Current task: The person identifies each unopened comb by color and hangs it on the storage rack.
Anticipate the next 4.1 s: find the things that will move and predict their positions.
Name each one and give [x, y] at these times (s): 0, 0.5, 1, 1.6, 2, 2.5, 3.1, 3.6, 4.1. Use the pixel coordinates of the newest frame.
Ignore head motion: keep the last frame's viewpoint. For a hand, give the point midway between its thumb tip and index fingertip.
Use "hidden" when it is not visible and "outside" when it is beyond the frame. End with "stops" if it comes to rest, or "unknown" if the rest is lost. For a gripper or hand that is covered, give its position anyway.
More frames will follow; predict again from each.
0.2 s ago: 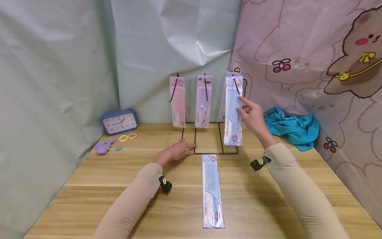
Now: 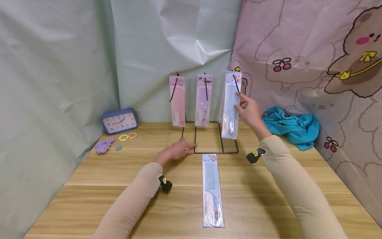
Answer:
blue comb in plastic packaging: [231, 106] [230, 98] [228, 99] [228, 99] [228, 99] [228, 99] hidden hidden hidden
blue comb in plastic packaging: [212, 189] [212, 189] [212, 189] [224, 192] [225, 177] [234, 137] [235, 119] [230, 106] [230, 104]
right hand: [230, 98] [230, 111] [211, 156] [211, 173] [213, 158] [234, 123] [233, 106] [231, 95] [231, 94]

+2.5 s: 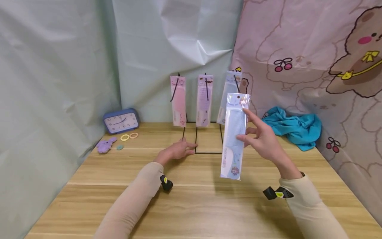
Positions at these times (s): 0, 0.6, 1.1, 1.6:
blue comb in plastic packaging: [235, 137] [235, 119] [231, 106] [231, 104]
right hand: [234, 123] [234, 106] [232, 95] [232, 94]

